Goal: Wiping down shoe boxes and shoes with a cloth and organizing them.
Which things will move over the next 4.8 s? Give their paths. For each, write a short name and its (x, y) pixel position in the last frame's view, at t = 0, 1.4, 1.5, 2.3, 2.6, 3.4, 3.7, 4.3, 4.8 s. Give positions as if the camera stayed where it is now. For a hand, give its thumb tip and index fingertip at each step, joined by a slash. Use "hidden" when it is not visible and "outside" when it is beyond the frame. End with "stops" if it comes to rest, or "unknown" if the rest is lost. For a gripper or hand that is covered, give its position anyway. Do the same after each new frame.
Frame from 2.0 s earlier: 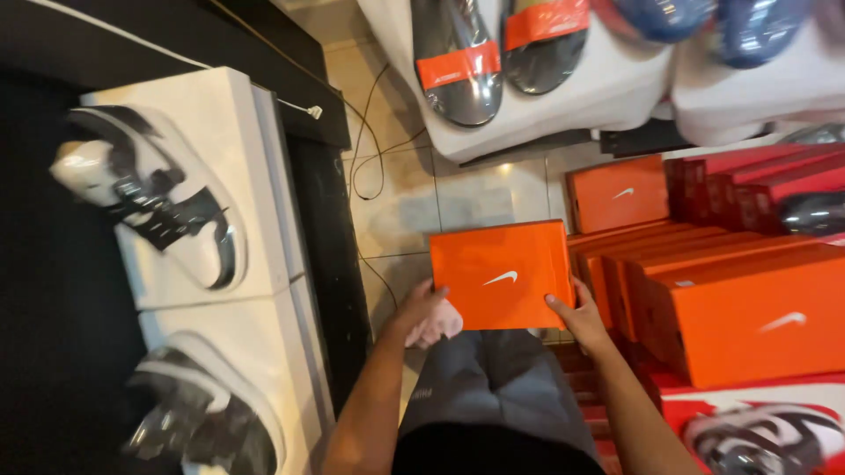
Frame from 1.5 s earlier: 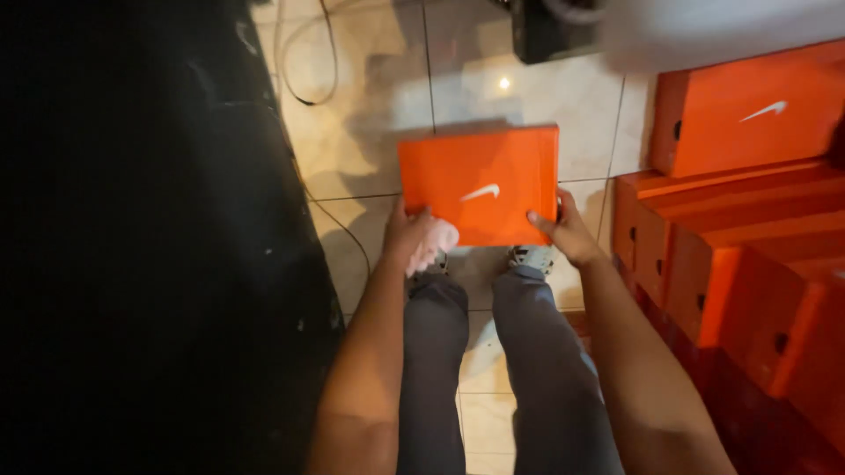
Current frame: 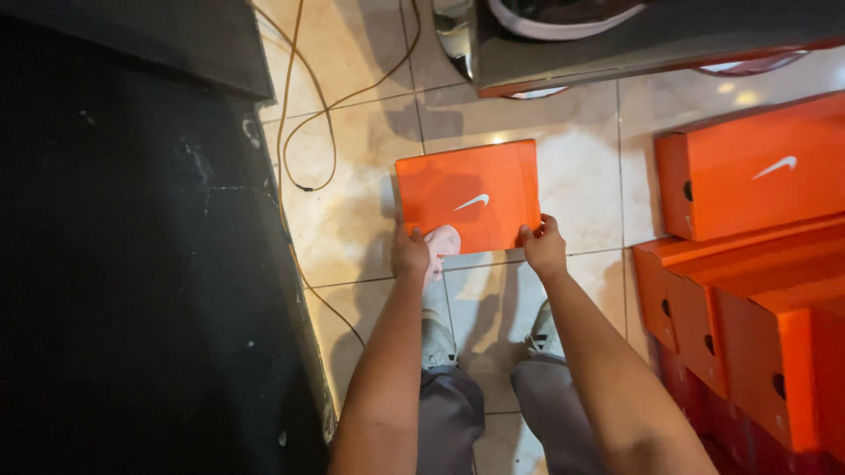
orange Nike shoe box: (469, 199) (556, 176) stops
orange Nike shoe box: (763, 168) (618, 171) (627, 153) outside hidden hidden hidden outside hidden
pink cloth: (440, 248) (564, 216) (558, 213) outside hidden hidden hidden hidden hidden
left hand: (415, 227)/(399, 212) (570, 184)/(568, 198) (558, 178)/(569, 203) (587, 369)/(591, 366) unknown
right hand: (522, 227)/(541, 218) (670, 152)/(697, 160) (682, 133)/(710, 137) outside unknown

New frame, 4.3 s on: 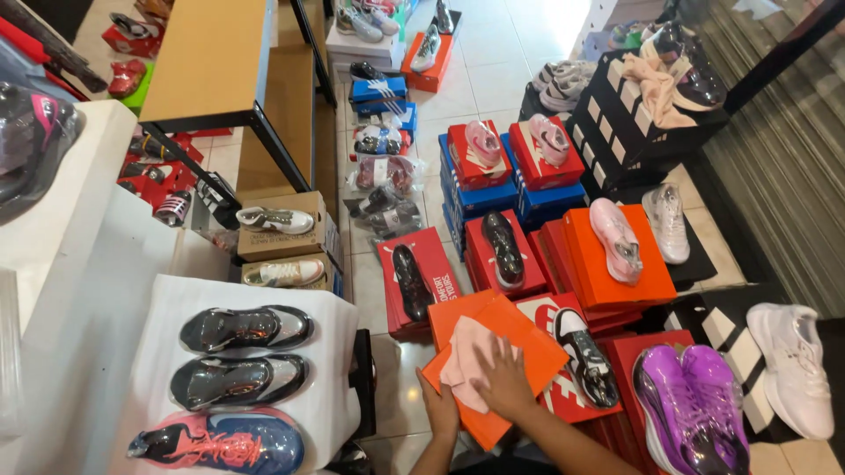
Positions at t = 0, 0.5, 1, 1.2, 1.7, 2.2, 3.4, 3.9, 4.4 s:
orange Nike shoe box: (496, 365) (497, 372) (496, 370) (494, 368) (507, 374) (509, 372) (495, 365) (478, 345) (470, 341)
pink cloth: (469, 359) (467, 358) (442, 349) (447, 340) (453, 348) (470, 361) (529, 335) (515, 323) (496, 319)
left hand: (443, 383)/(416, 369) (451, 378)/(417, 369) (458, 374)/(420, 370) (456, 371)/(413, 369) (448, 379)/(423, 371) (449, 379)/(427, 367) (444, 373)/(425, 370) (453, 356)/(429, 355) (451, 343)/(425, 344)
right hand: (473, 379)/(478, 345) (477, 380)/(472, 361) (436, 349)/(446, 345) (439, 340)/(458, 341) (451, 354)/(447, 339) (466, 391)/(457, 369) (530, 341)/(531, 328) (519, 323)/(518, 323) (495, 315)/(509, 311)

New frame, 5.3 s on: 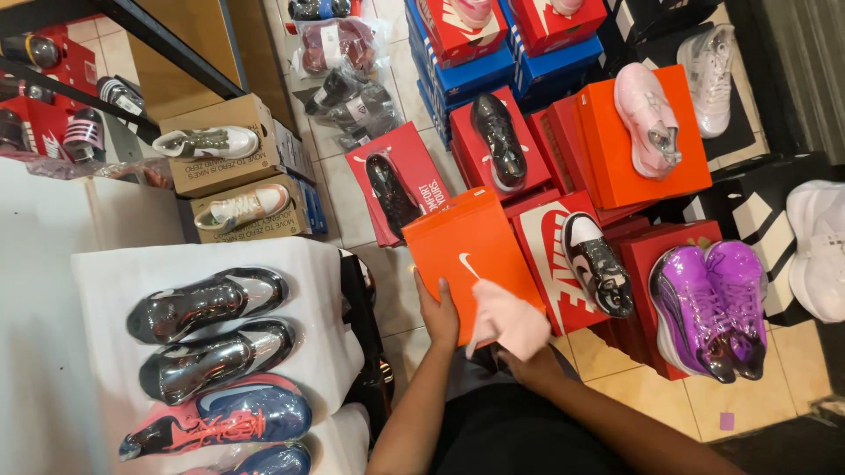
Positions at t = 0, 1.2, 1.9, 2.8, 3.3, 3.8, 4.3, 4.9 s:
orange Nike shoe box: (473, 268) (484, 273) (477, 275) (545, 275) (539, 264) (540, 266) (540, 262) (539, 272)
pink cloth: (507, 321) (432, 249) (446, 288) (596, 252) (593, 268) (593, 263) (586, 263) (594, 316)
left hand: (443, 277)/(415, 268) (430, 290)/(437, 280) (441, 283)/(421, 267) (604, 290)/(600, 252) (591, 294)/(600, 248) (612, 277)/(612, 247) (597, 285)/(604, 254) (585, 315)/(596, 310)
right hand: (497, 351)/(498, 327) (437, 288)/(431, 257) (500, 288)/(505, 257) (640, 272)/(625, 239) (636, 276)/(621, 236) (635, 290)/(616, 244) (634, 291)/(618, 249) (634, 299)/(627, 255)

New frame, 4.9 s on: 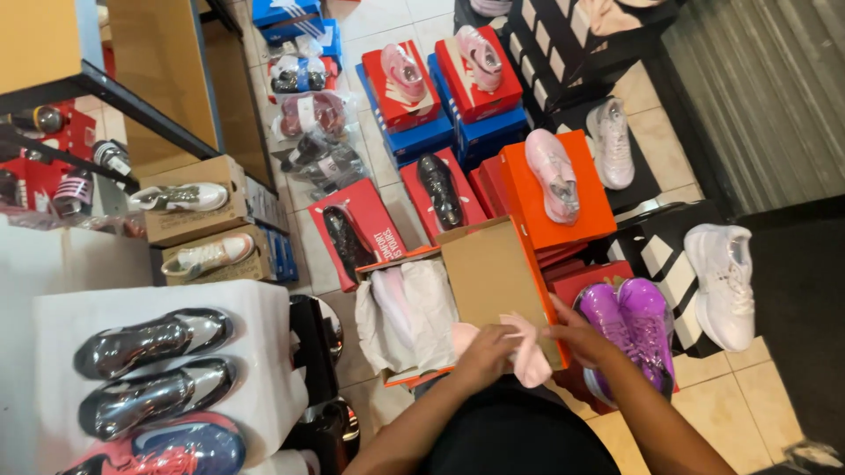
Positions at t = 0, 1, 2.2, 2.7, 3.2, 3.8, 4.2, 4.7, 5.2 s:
orange Nike shoe box: (456, 306) (417, 312) outside (410, 464) (408, 468) (398, 455) stops
pink cloth: (515, 348) (433, 388) outside outside outside outside (470, 416) (427, 335) (430, 341)
left hand: (506, 347)/(516, 342) (400, 358)/(390, 369) outside outside outside outside/(438, 474) (448, 418)/(433, 408) (417, 334)/(400, 321) (413, 324)/(407, 291)
right hand: (541, 330)/(539, 290) (412, 290)/(412, 251) outside/(414, 446) (403, 460)/(398, 430) (404, 457)/(398, 430) outside (466, 410)/(452, 393) (441, 325)/(445, 295) (448, 350)/(455, 336)

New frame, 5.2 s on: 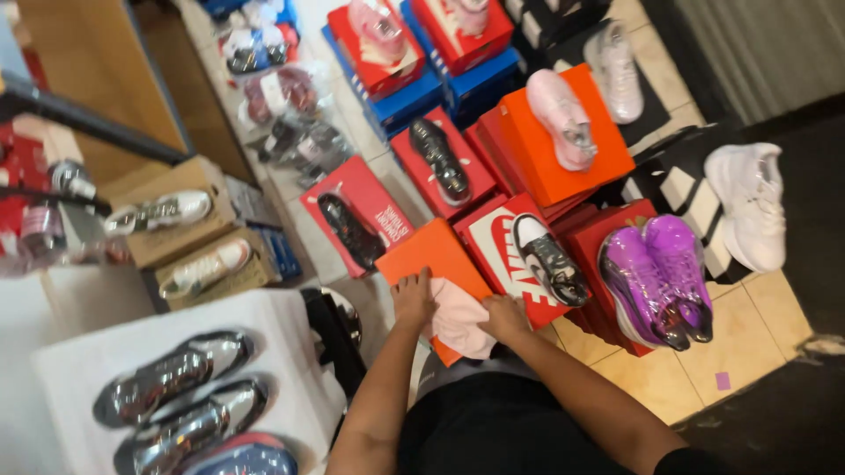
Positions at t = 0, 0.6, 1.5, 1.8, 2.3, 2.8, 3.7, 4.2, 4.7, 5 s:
pink cloth: (459, 318) (589, 247) (620, 163) (617, 190) (562, 344) (524, 444) (509, 455) (478, 358) (434, 402) (445, 391)
orange shoe box: (565, 136) (565, 136) (568, 121) (560, 136) (485, 308) (440, 434) (453, 445) (453, 439) stops
pink sneaker in plastic wrap: (561, 120) (561, 120) (558, 112) (549, 123) (471, 297) (435, 432) (453, 445) stops
left hand: (438, 304)/(426, 271) (595, 251)/(589, 247) (552, 152)/(521, 154) (541, 172)/(504, 166) (460, 356)/(434, 341) outside/(415, 474) outside/(440, 473) outside outside/(465, 470) outside
right hand: (479, 324)/(484, 309) (588, 236)/(582, 239) (610, 158)/(622, 141) (609, 191)/(619, 165) (565, 341)/(553, 333) (523, 444)/(504, 425) (502, 456)/(490, 425) (469, 359)/(472, 360) (420, 411)/(430, 404) (432, 396)/(443, 394)

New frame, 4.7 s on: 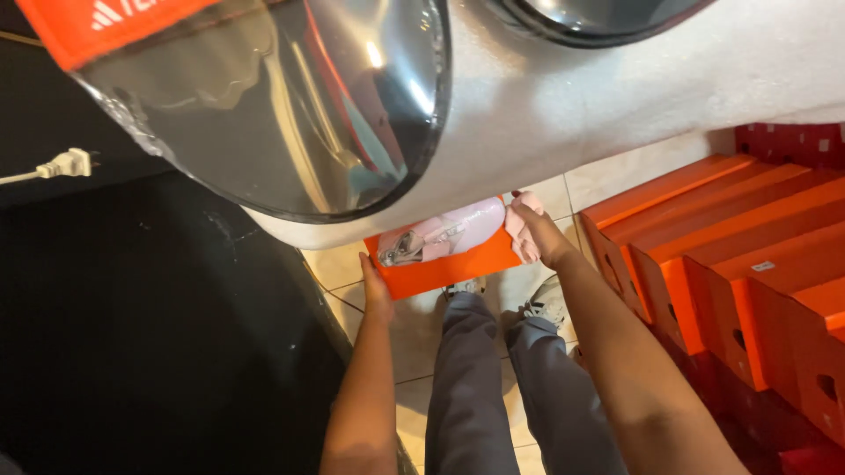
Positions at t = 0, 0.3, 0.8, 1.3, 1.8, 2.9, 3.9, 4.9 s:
pink cloth: (524, 227) (517, 234) (582, 288) outside outside outside outside outside
left hand: (358, 250)/(375, 246) (356, 238)/(369, 236) (346, 287)/(344, 275) (663, 425)/(662, 386) outside outside outside outside
right hand: (512, 199)/(512, 216) (511, 212)/(507, 229) (579, 247)/(573, 252) outside outside outside outside outside

